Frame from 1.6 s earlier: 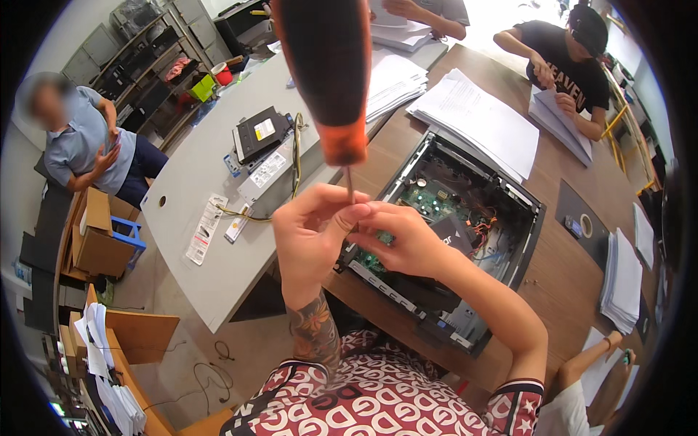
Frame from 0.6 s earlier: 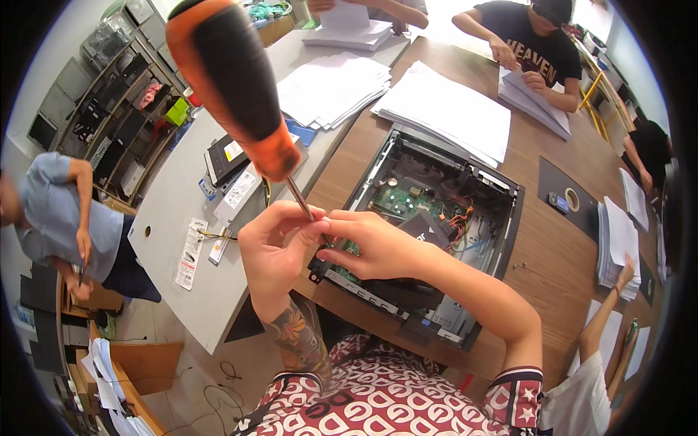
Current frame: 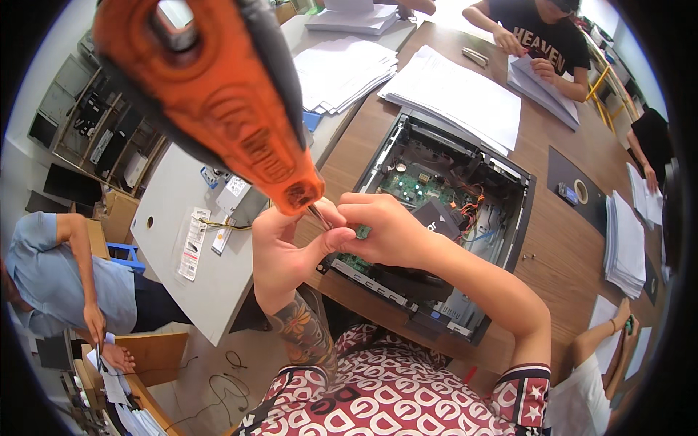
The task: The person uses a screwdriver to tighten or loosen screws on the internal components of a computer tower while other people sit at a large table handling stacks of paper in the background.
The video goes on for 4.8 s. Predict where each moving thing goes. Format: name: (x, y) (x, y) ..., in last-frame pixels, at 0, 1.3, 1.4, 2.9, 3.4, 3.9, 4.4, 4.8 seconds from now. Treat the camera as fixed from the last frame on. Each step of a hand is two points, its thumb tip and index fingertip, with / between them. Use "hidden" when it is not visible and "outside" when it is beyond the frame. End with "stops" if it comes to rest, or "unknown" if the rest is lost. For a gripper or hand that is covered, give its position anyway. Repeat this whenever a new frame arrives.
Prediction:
orange and black screwdriver: (262, 158) (226, 153) (226, 155) (242, 120) (225, 137) (214, 147) (240, 128) (256, 127)
left hand: (349, 235)/(337, 210) (328, 222)/(325, 208) (324, 219)/(323, 210) (325, 211)/(332, 200) (324, 216)/(333, 204) (327, 222)/(319, 206) (329, 218)/(321, 200) (325, 214)/(329, 198)
right hand: (332, 245)/(333, 230) (317, 243)/(336, 225) (316, 244)/(335, 226) (326, 238)/(330, 225) (332, 238)/(332, 229) (329, 245)/(329, 233) (331, 240)/(333, 230) (330, 237)/(332, 224)

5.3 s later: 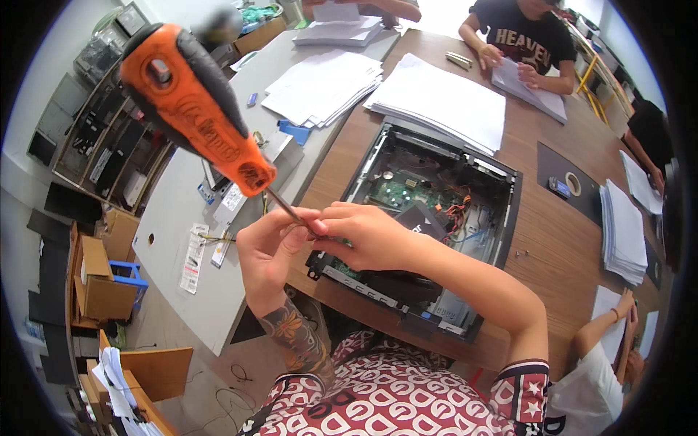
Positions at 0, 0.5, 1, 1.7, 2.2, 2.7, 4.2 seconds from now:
orange and black screwdriver: (231, 155) (206, 173) (168, 186) (194, 158) (259, 143) (230, 150) (231, 144)
left hand: (314, 232)/(307, 207) (294, 236)/(301, 207) (271, 223)/(277, 216) (285, 220)/(288, 201) (326, 230)/(317, 194) (322, 226)/(314, 202) (313, 223)/(315, 209)
right hand: (318, 248)/(319, 237) (312, 253)/(313, 241) (297, 255)/(298, 245) (306, 244)/(300, 232) (324, 248)/(324, 238) (324, 246)/(320, 235) (318, 249)/(314, 235)

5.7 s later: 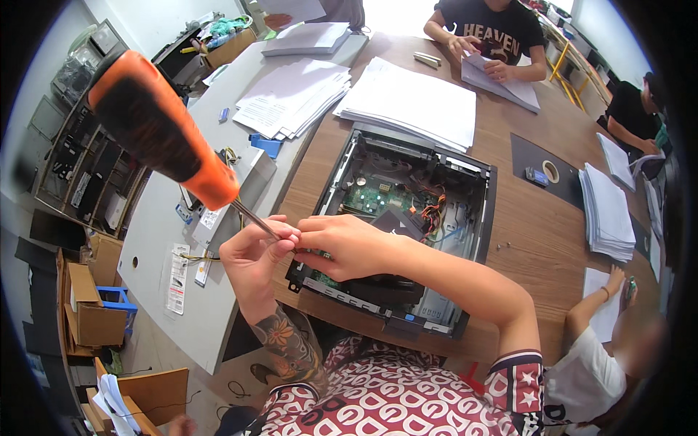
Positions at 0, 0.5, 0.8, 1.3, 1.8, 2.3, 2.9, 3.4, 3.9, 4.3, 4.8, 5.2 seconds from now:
orange and black screwdriver: (201, 171) (216, 158) (254, 86) outside (310, 9) (348, 22) (334, 31) (337, 35) (338, 48) (340, 45) (340, 40) (345, 42)
left hand: (293, 242)/(288, 234) (287, 240)/(290, 217) (294, 206)/(301, 192) (341, 84)/(349, 74) (347, 93)/(352, 86) (349, 106)/(356, 98) (343, 111)/(353, 105) (345, 112)/(352, 107) (353, 112)/(355, 105) (351, 113)/(352, 105) (354, 111)/(353, 101) (355, 108)/(359, 101)
right hand: (303, 265)/(299, 251) (300, 259)/(299, 249) (305, 238)/(300, 225) (342, 126)/(345, 123) (357, 131)/(355, 127) (348, 139)/(350, 136) (347, 141)/(351, 137) (347, 141)/(351, 137) (343, 149)/(357, 143) (345, 149)/(349, 141) stops

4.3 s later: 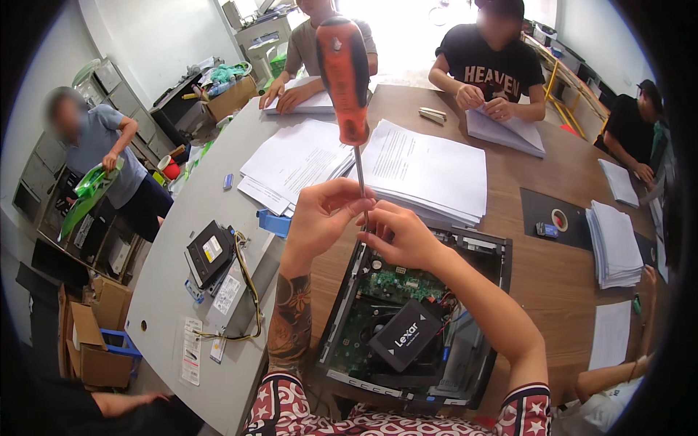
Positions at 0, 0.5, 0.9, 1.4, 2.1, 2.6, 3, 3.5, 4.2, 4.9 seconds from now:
orange and black screwdriver: (352, 122) (352, 115) (358, 118) (350, 127) (349, 113) (343, 115) (338, 120) (340, 124) (334, 168) (350, 132)
left hand: (368, 204)/(369, 194) (371, 202)/(369, 188) (373, 201)/(376, 190) (424, 266)/(434, 249) (431, 279)/(440, 262) (434, 284)/(442, 266) (432, 286)/(436, 272) (430, 283)/(430, 270) (384, 217)/(374, 212) (369, 201)/(371, 189)

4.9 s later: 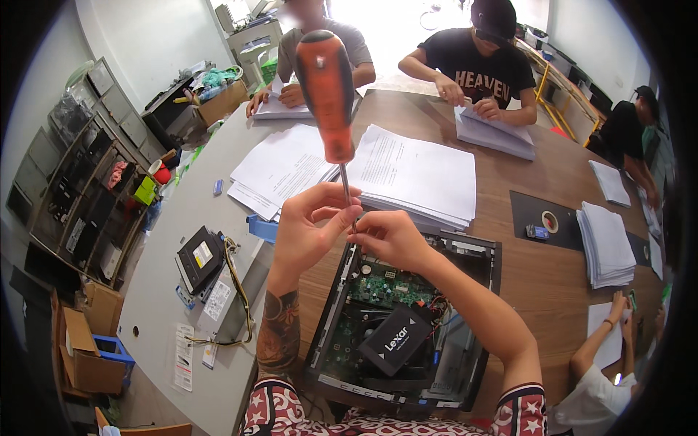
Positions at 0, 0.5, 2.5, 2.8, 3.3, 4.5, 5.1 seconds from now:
orange and black screwdriver: (337, 138) (336, 133) (359, 142) (367, 139) (372, 144) (364, 144) (349, 143)
left hand: (356, 207)/(358, 195) (354, 206)/(359, 197) (354, 214)/(363, 206) stops

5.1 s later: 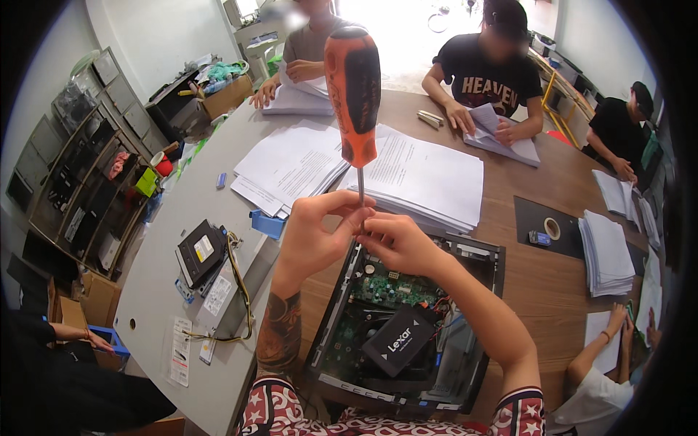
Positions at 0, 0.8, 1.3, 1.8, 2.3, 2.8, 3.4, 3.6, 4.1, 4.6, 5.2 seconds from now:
orange and black screwdriver: (358, 141) (342, 136) (351, 136) (339, 138) (320, 139) (330, 139) (335, 129) (338, 132) (358, 129) (354, 134) (347, 129)
left hand: (363, 211)/(366, 205) (358, 208)/(364, 203) (364, 210)/(366, 204) (370, 213)/(375, 190) (360, 216)/(370, 200) (359, 216)/(368, 203) (360, 211)/(360, 198) (359, 208)/(362, 194) (363, 209)/(364, 192) (364, 208)/(363, 198) (369, 214)/(362, 201)

